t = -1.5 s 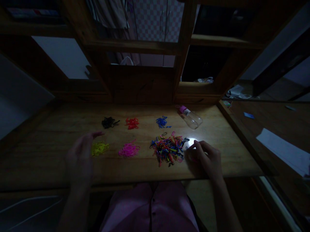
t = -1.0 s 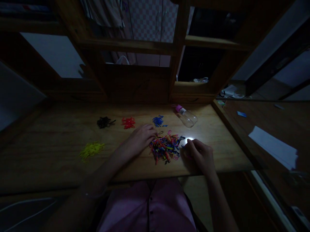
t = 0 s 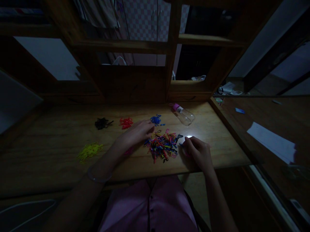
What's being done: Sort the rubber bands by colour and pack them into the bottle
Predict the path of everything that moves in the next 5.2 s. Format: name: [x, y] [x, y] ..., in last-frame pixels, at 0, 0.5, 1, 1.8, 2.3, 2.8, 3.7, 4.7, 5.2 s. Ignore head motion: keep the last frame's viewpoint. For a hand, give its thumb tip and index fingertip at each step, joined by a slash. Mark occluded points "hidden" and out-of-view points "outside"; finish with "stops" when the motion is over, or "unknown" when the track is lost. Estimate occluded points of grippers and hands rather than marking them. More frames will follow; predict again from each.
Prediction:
yellow rubber band: hidden hidden hidden hidden hidden hidden [149, 132] [87, 143] hidden
left hand: [151, 134]/[153, 134] [151, 136]/[153, 135] [158, 131]/[160, 132] [158, 134]/[159, 134] [157, 132]/[159, 133] [158, 133]/[159, 135] [149, 134]/[151, 133] [85, 145]/[91, 142] [138, 140]/[139, 142]

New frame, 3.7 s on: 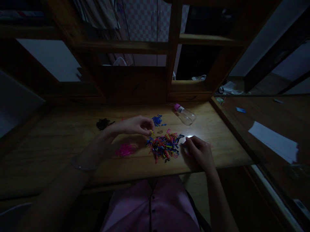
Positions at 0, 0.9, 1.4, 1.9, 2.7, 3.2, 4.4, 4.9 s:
yellow rubber band: [151, 132] [89, 143] hidden hidden hidden hidden hidden hidden
pink rubber band: [169, 131] [169, 131] [169, 131] [169, 131] [169, 131] [169, 131] [169, 131] [162, 124]
left hand: [151, 134]/[153, 134] [88, 146]/[93, 142] [140, 141]/[141, 142] [124, 143]/[129, 142] [152, 139]/[153, 142] [153, 135]/[154, 137] [170, 128]/[170, 130] [164, 124]/[163, 125]

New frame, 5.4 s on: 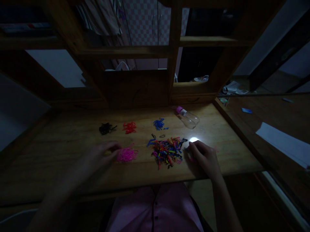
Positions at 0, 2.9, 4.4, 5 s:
left hand: [120, 150]/[121, 149] [154, 160]/[160, 160] [153, 161]/[159, 162] [139, 166]/[148, 161]

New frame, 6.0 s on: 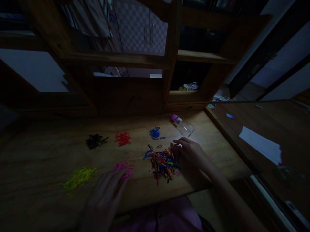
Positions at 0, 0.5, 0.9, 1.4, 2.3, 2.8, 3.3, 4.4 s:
pink rubber band: hidden hidden [174, 157] [170, 161] [123, 175] [127, 174] hidden hidden
left hand: [113, 191]/[129, 177] [150, 191]/[160, 185] [160, 171]/[161, 162] [157, 165]/[157, 163] [116, 176]/[119, 171] [116, 181]/[121, 174] [87, 181]/[93, 172] [101, 177]/[108, 171]
right hand: [178, 147]/[173, 144] [182, 150]/[177, 141] [177, 159]/[173, 149] [172, 163]/[172, 157] [129, 174]/[125, 169] [134, 173]/[129, 166] [145, 162]/[142, 164] [148, 161]/[145, 163]

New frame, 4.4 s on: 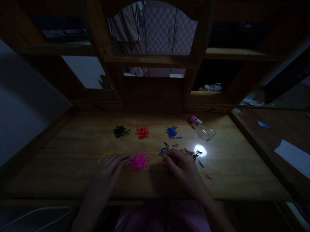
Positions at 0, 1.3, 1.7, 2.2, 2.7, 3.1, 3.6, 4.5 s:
black rubber band: [130, 159] [151, 168] [151, 168] hidden hidden hidden hidden hidden
left hand: [124, 162]/[129, 159] [145, 169]/[145, 167] [144, 169]/[144, 167] unknown
right hand: [165, 157]/[162, 158] [158, 168]/[154, 169] [158, 166]/[155, 168] [190, 158]/[185, 151] [210, 169]/[206, 164] [196, 172]/[194, 169] [202, 171]/[199, 167] [204, 171]/[200, 170]

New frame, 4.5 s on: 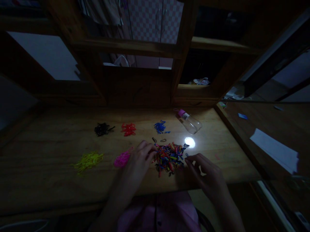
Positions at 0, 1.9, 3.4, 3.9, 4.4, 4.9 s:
blue rubber band: [150, 147] [150, 147] [150, 147] [150, 147] [150, 147] [103, 129]
left hand: [153, 151]/[157, 153] [121, 131]/[123, 127] [111, 133]/[108, 134] [162, 170]/[168, 164] [97, 126]/[99, 123] [104, 126]/[105, 127]
right hand: [190, 163]/[186, 163] [197, 163]/[194, 162] [192, 161]/[188, 161] [183, 165]/[179, 163] [187, 165]/[184, 164] [189, 164]/[186, 163]

